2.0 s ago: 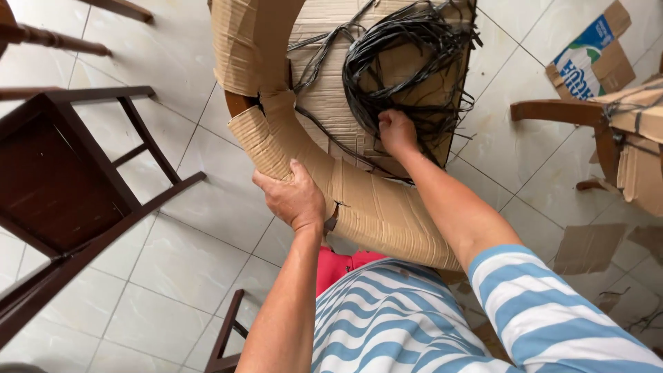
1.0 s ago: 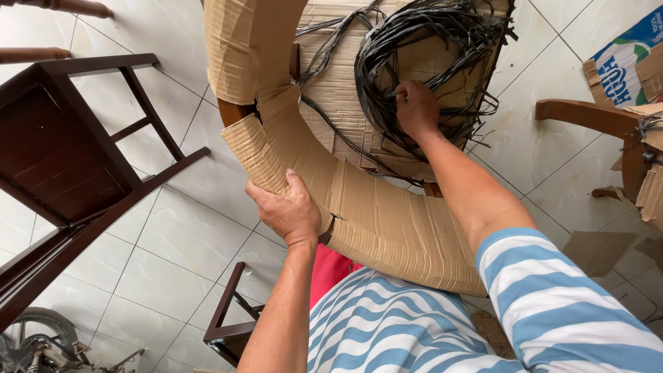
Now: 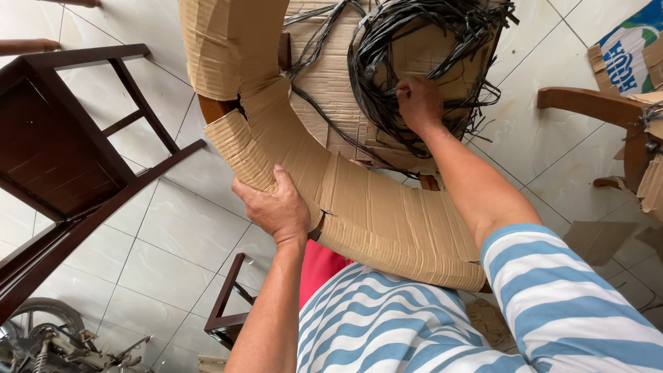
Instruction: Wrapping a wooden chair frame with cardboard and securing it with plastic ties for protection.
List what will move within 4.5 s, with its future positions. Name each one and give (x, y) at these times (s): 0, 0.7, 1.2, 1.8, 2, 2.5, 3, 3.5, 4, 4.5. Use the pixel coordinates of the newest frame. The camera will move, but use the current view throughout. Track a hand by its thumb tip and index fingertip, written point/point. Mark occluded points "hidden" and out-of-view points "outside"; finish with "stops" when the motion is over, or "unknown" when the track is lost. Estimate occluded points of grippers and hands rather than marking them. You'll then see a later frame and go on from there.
black plastic tie strand: hidden hidden hidden (400, 71) (504, 181) (355, 291) (360, 299) (423, 320) (439, 307) (488, 239)
left hand: (276, 170)/(237, 171) (274, 167)/(245, 171) (276, 165)/(237, 168) (279, 168)/(240, 170) (276, 173)/(250, 177) (327, 269)/(322, 241) (311, 243)/(325, 239) (297, 261)/(319, 263) (461, 325)/(481, 299) (435, 314)/(427, 280)
right hand: (400, 92)/(398, 88) (365, 91)/(372, 82) (366, 104)/(371, 101) (413, 78)/(398, 82) (523, 146)/(511, 118) (372, 319)/(354, 311) (411, 330)/(404, 319) (542, 357)/(528, 347) (452, 329)/(455, 289) (529, 248)/(519, 248)

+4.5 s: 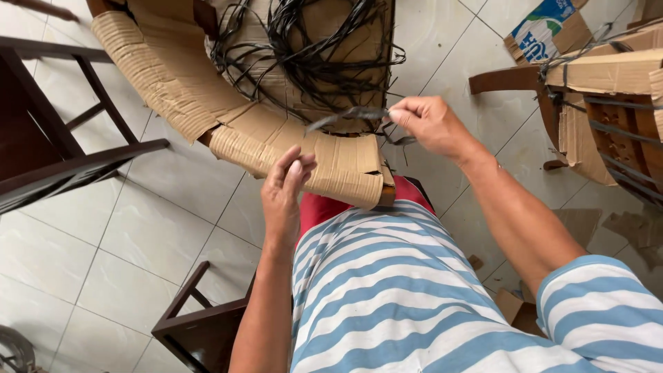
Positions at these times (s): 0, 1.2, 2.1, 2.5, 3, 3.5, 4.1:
black plastic tie strand: (357, 113) hidden (335, 159) (336, 154) (332, 169) (321, 190) (332, 169)
left hand: (297, 164)/(298, 146) (308, 195)/(311, 192) (338, 161)/(339, 153) (336, 157)/(342, 153) (309, 182)/(322, 174) (303, 218)/(312, 225) (312, 221)/(324, 222)
right hand: (392, 115)/(387, 121) (337, 153)/(335, 158) (351, 148)/(361, 143) (370, 134)/(382, 128) (340, 149)/(352, 145) (352, 133)/(364, 139) (365, 145)/(379, 149)

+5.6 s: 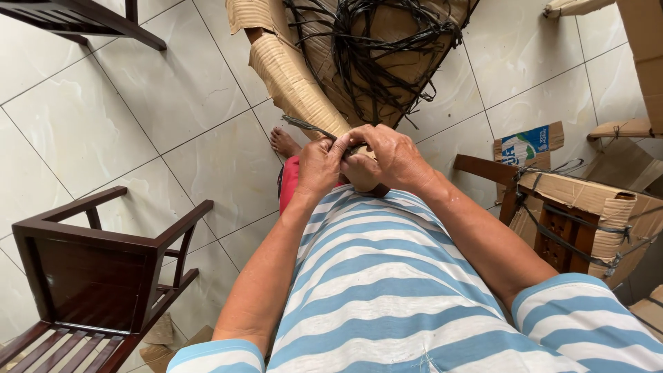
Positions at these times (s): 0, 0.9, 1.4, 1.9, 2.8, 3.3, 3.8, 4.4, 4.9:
black plastic tie strand: (323, 133) (343, 140) (356, 159) (360, 154) (357, 156) (361, 152) (357, 154) (363, 139) (363, 146)
left hand: (342, 135)/(346, 149) (361, 167)/(347, 163) (346, 169)/(344, 186) (322, 187)/(319, 206) (336, 166)/(345, 179) (349, 159)/(356, 162) (360, 153)/(365, 153) (354, 140)/(362, 148) (357, 158)/(359, 151)
right hand: (353, 159)/(349, 134) (352, 156)/(356, 161) (362, 148)/(361, 149) (374, 136)/(381, 140) (370, 140)/(373, 146) (372, 140)/(371, 145) (361, 140)/(370, 142) (370, 145)/(375, 147) (374, 161)/(375, 163)

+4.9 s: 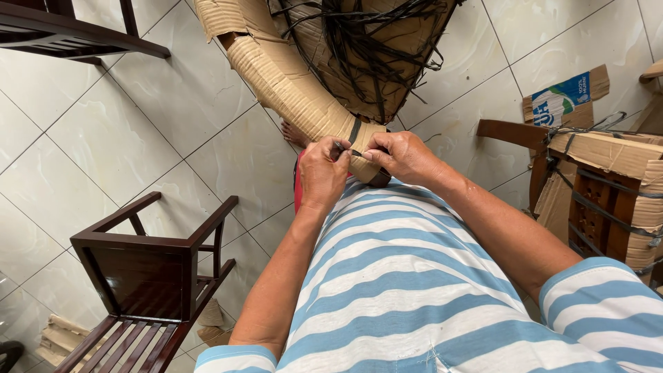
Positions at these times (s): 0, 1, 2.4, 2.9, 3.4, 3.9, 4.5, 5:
black plastic tie strand: (354, 140) (344, 152) (341, 147) (341, 155) (347, 134) stops
left hand: (349, 153)/(349, 146) (340, 150)/(344, 153) (339, 152)/(336, 154) (338, 164)/(335, 165) (266, 191)/(266, 195) (204, 196)/(207, 198) outside outside
right hand: (366, 154)/(368, 156) (346, 142)/(330, 135) (347, 139)/(341, 138) (348, 135)/(344, 133) (418, 115)/(406, 104) (273, 113)/(295, 76) (257, 108)/(280, 76) (262, 77)/(286, 62)

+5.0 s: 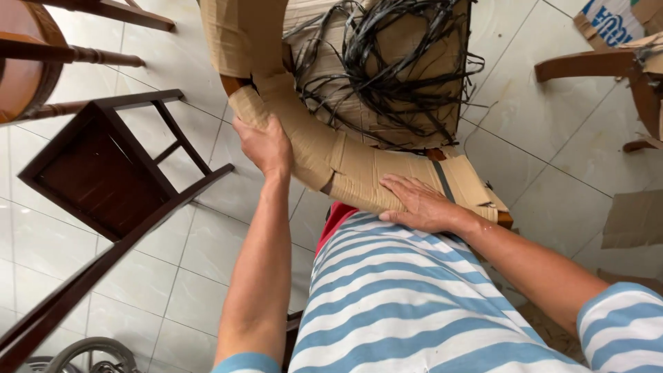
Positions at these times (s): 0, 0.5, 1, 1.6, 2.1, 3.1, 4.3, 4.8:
black plastic tie strand: hidden hidden (347, 95) (350, 51) (265, 137) (299, 148) (235, 162) (264, 146)
left hand: (274, 119)/(240, 111) (270, 113)/(235, 110) (270, 117)/(235, 115) (270, 115)/(233, 111) (252, 143)/(245, 127) (274, 158)/(280, 153) (186, 85)/(204, 101) (249, 167)/(241, 142)
right hand: (381, 217)/(381, 183) (383, 113)/(380, 114) (346, 90)/(351, 99) (349, 60)/(338, 54) (279, 170)/(273, 167) (307, 126)/(289, 115) (260, 177)/(258, 176) (284, 150)/(270, 153)

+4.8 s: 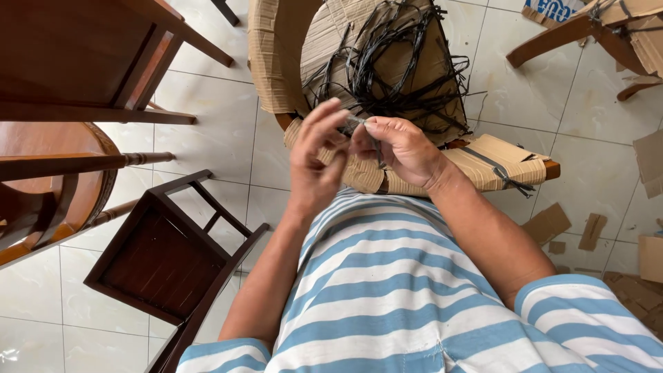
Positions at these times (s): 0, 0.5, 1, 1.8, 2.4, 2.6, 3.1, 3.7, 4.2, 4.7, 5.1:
black plastic tie strand: (354, 122) (374, 127) (371, 123) (331, 164) (320, 158) (315, 147) (295, 135) (289, 135) (279, 140) (280, 135) (266, 147)
left hand: (347, 143)/(347, 112) (363, 148)/(371, 146) (341, 148)/(346, 158) (322, 165)/(323, 179) (314, 161)/(307, 156) (311, 153)/(311, 140) (308, 138)/(309, 130) (274, 137)/(299, 110) (284, 129)/(272, 144) (279, 131)/(286, 119) (238, 122)/(238, 138)
right hand: (367, 126)/(355, 134) (382, 105)/(368, 106) (391, 103)/(380, 104) (326, 169)/(317, 147) (328, 145)/(319, 154) (319, 150)/(312, 162) (317, 147)/(304, 105) (305, 141)/(300, 164) (294, 148)/(294, 171) (302, 139)/(300, 155) (302, 156)/(300, 166)

